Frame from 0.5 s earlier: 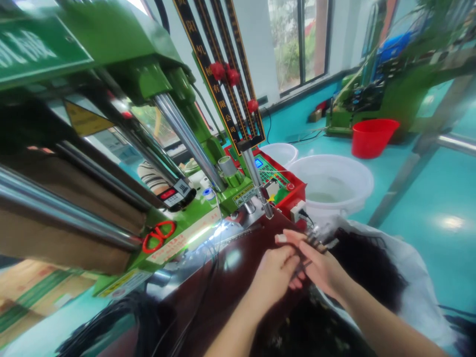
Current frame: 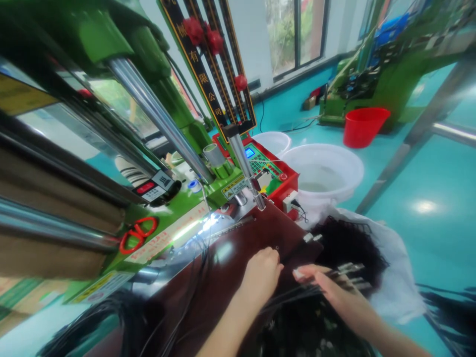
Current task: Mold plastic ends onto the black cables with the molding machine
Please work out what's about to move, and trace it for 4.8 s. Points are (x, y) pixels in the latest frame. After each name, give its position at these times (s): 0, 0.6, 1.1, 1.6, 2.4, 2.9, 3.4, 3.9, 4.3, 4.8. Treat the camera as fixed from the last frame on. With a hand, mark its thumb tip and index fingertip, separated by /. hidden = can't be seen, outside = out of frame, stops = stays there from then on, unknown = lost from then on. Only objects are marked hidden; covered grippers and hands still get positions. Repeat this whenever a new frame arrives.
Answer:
bunch of black cables with metal tips: (301, 290) (288, 282) (292, 273) (276, 279) (248, 293) (240, 305) (262, 300) (261, 297) (260, 303) (259, 311)
slotted metal fixture bar: hidden hidden hidden hidden (226, 218) (239, 245) (255, 249) (258, 249) (251, 250) (256, 249)
left hand: (278, 265)/(278, 264) (274, 255)/(274, 260) (298, 270)/(303, 271) (276, 246)/(283, 254) (237, 261)/(245, 266) (232, 271)/(242, 274) (268, 271)/(267, 283) (270, 271)/(267, 284) unknown
right hand: (316, 270)/(300, 271) (305, 254)/(291, 255) (280, 252)/(264, 247) (252, 228)/(245, 220) (241, 224)/(235, 221) (259, 255)/(258, 258) (266, 253)/(260, 253) (268, 255)/(261, 250) (266, 262)/(258, 253) (268, 257)/(264, 247)

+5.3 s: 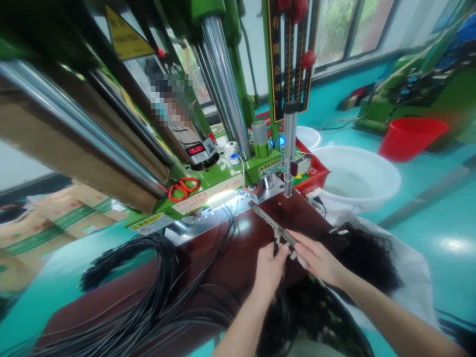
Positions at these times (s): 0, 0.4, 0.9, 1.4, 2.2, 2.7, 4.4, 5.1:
bunch of black cables with metal tips: (280, 280) (279, 281) (279, 279) (273, 285) (271, 286) (266, 288) (269, 291) (271, 260)
slotted metal fixture bar: (281, 231) (281, 226) (277, 228) (279, 230) (278, 235) (276, 232) hidden (260, 218)

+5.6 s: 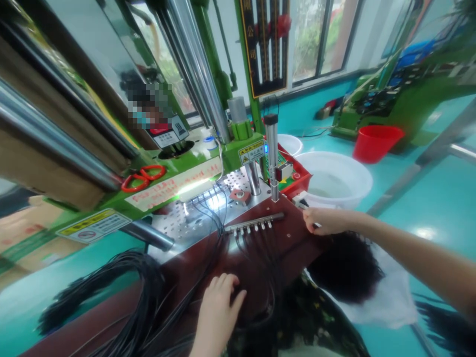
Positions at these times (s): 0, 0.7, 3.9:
bunch of black cables with molded ends: (220, 233) (220, 233) (213, 225)
left hand: (240, 289)/(239, 288) (235, 283)/(235, 281) (224, 208)/(228, 213)
right hand: (319, 231)/(316, 237) (318, 222)/(316, 227) (226, 179)/(229, 182)

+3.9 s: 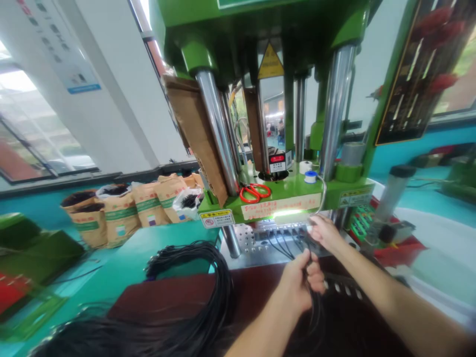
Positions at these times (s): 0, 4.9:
bunch of black cables with metal tips: (348, 309) (291, 263)
slotted metal fixture bar: (341, 281) (285, 229)
left hand: (309, 249)/(315, 258) (276, 226)/(274, 227)
right hand: (307, 215)/(308, 219) (291, 223)/(293, 223)

